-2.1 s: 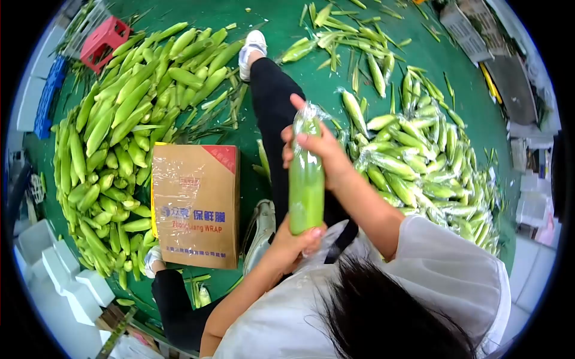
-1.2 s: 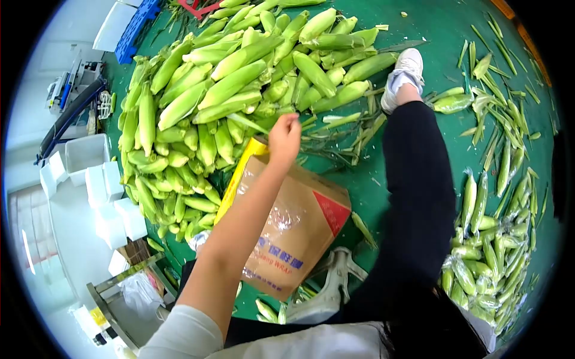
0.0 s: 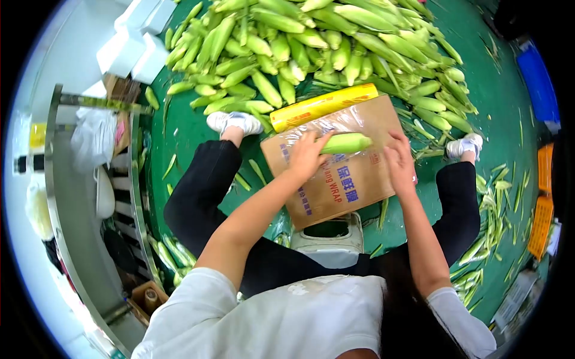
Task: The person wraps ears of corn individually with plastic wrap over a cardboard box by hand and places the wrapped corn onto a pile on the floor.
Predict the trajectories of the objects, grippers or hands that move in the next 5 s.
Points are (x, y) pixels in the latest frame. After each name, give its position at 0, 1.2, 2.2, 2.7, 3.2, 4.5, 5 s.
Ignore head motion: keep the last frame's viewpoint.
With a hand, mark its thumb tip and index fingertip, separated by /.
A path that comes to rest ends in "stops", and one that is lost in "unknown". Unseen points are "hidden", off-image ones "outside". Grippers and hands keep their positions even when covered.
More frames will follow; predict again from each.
ear of corn: (343, 144) (338, 140) (347, 204) (455, 285) (423, 296) hidden hidden
ear of corn: hidden hidden hidden hidden hidden (355, 143) (326, 151)
left hand: (329, 156)/(331, 132) (326, 106)/(326, 94) (363, 175)/(378, 163) (398, 223)/(414, 209) (432, 307)/(424, 315) (344, 161)/(341, 134) (319, 199)/(321, 186)
right hand: (376, 149)/(380, 150) (329, 151)/(327, 135) (340, 228)/(334, 207) (469, 277)/(462, 260) (450, 272)/(447, 267) (398, 167)/(401, 171) (335, 159)/(331, 135)

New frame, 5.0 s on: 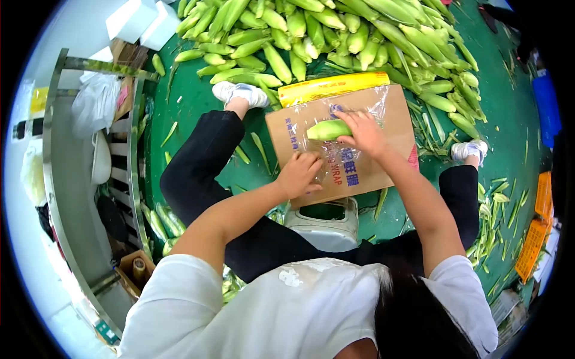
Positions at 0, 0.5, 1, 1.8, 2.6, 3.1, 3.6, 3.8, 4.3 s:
ear of corn: (332, 130) (337, 166) (343, 132) (443, 220) hidden hidden hidden hidden hidden
ear of corn: hidden hidden hidden hidden hidden (431, 105) (358, 129) (352, 125) (341, 148)
left hand: (320, 179)/(323, 165) (332, 153)/(331, 148) (364, 106)/(370, 99) (411, 220)/(413, 199) (412, 176)/(413, 172) (414, 126)/(402, 113) (338, 142)/(350, 119) (333, 151)/(342, 130) (303, 142)/(303, 141)
right hand: (341, 139)/(339, 115) (344, 162)/(341, 150) (331, 148)/(327, 121) (460, 214)/(440, 192) (490, 162)/(493, 160) (426, 121)/(423, 124) (398, 143)/(397, 143) (352, 132)/(358, 118) (356, 160)/(350, 139)

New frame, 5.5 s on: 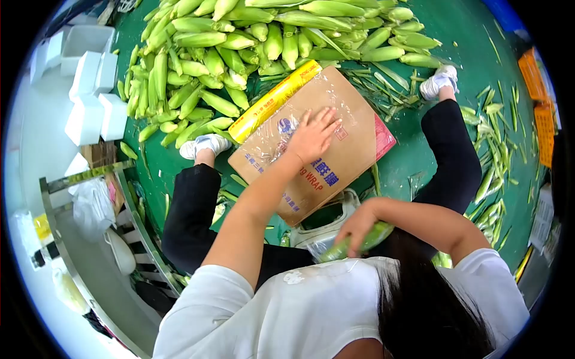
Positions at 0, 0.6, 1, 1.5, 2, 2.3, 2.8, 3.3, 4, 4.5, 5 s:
ear of corn: (358, 242) (462, 229) hidden hidden hidden hidden hidden hidden hidden hidden hidden
ear of corn: (383, 54) (383, 54) (383, 54) (375, 63) (303, 110) (305, 131) (290, 143) (295, 152) (312, 161) (436, 199) (462, 230)
left hand: (332, 140)/(342, 123) (446, 254)/(444, 256) (394, 166)/(396, 163) (358, 141)/(365, 142) (305, 135)/(293, 107) (297, 151)/(295, 123) (265, 178)/(265, 174) (289, 136)/(283, 125) (321, 129)/(332, 116) (369, 182)/(363, 154) (443, 252)/(442, 240)
right hand: (346, 253)/(338, 251) (497, 192)/(490, 189) (487, 162)/(490, 157) (386, 68)/(381, 55) (354, 115)/(359, 113) (320, 129)/(323, 119) (308, 145)/(303, 126) (290, 122)/(293, 112) (312, 185)/(305, 169) (456, 190)/(424, 177) (486, 200)/(481, 205)

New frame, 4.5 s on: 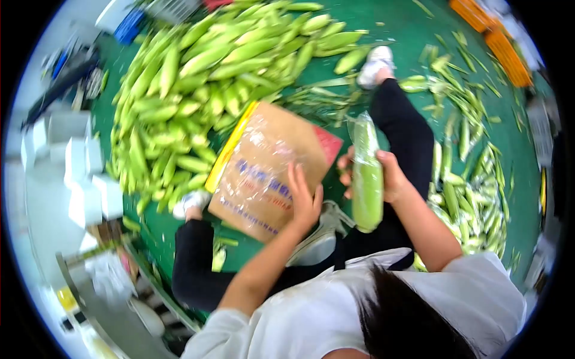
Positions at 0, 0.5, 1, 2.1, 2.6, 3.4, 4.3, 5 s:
ear of corn: (367, 175) (445, 192) hidden hidden hidden hidden hidden hidden
ear of corn: (352, 59) (352, 59) (351, 61) (315, 73) (256, 166) (258, 190) (262, 178) (339, 163)
left hand: (317, 186)/(300, 165) (412, 222)/(413, 210) (328, 165)/(331, 161) (285, 147)/(274, 135) (250, 191)/(237, 168) (238, 219)/(236, 219) (249, 151)/(255, 142) (361, 209)/(348, 198)
right hand: (380, 157)/(347, 160) (458, 151)/(455, 159) (346, 56)/(360, 57) (313, 84)/(303, 66) (304, 158)/(309, 156) (272, 188)/(252, 179) (261, 191)/(242, 185) (336, 160)/(325, 141)

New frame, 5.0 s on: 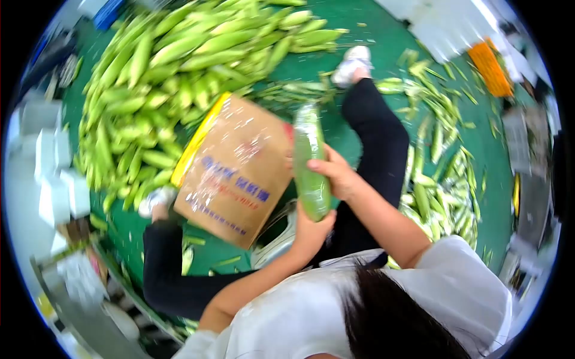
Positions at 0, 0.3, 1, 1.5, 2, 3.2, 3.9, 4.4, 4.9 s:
ear of corn: (311, 163) (404, 183) hidden hidden hidden hidden hidden hidden hidden
ear of corn: (319, 38) (319, 38) (316, 34) (232, 132) (259, 185) (203, 167) (220, 173) (223, 169) (296, 236)
left hand: (334, 211)/(320, 199) (388, 250)/(398, 244) (288, 146)/(293, 144) (233, 129)/(237, 124) (279, 208)/(246, 191) (216, 205)/(208, 195) (203, 184)/(200, 175) (217, 137)/(222, 127) (252, 161)/(246, 142)
right hand: (310, 160)/(298, 140) (433, 129)/(424, 132) (312, 44)/(303, 32) (287, 127)/(264, 113) (262, 165)/(253, 161) (218, 164)/(199, 154) (206, 154)/(200, 146) (225, 189)/(209, 180) (291, 244)/(277, 239)

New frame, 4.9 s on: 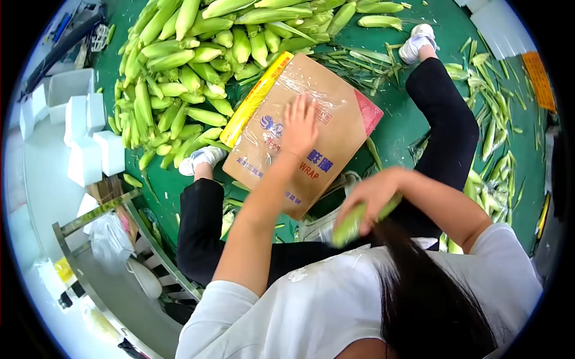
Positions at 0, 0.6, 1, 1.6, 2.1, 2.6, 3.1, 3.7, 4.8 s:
ear of corn: (364, 215) (463, 195) hidden hidden hidden hidden hidden hidden hidden
ear of corn: (380, 22) (380, 22) (380, 22) (366, 44) (292, 139) (278, 126) (268, 133) (272, 142) (371, 150)
left hand: (320, 126)/(316, 105) (446, 242)/(447, 232) (386, 149)/(388, 147) (342, 95)/(338, 91) (309, 147)/(295, 138) (271, 147)/(260, 130) (266, 164)/(262, 161) (253, 114)/(246, 110) (341, 163)/(334, 145)
right hand: (361, 225)/(343, 216) (489, 147)/(483, 134) (443, 47)/(443, 44) (361, 36)/(360, 48) (318, 171)/(314, 153) (321, 102)/(323, 101) (279, 136)/(264, 121) (259, 113)/(256, 103) (376, 116)/(349, 128)

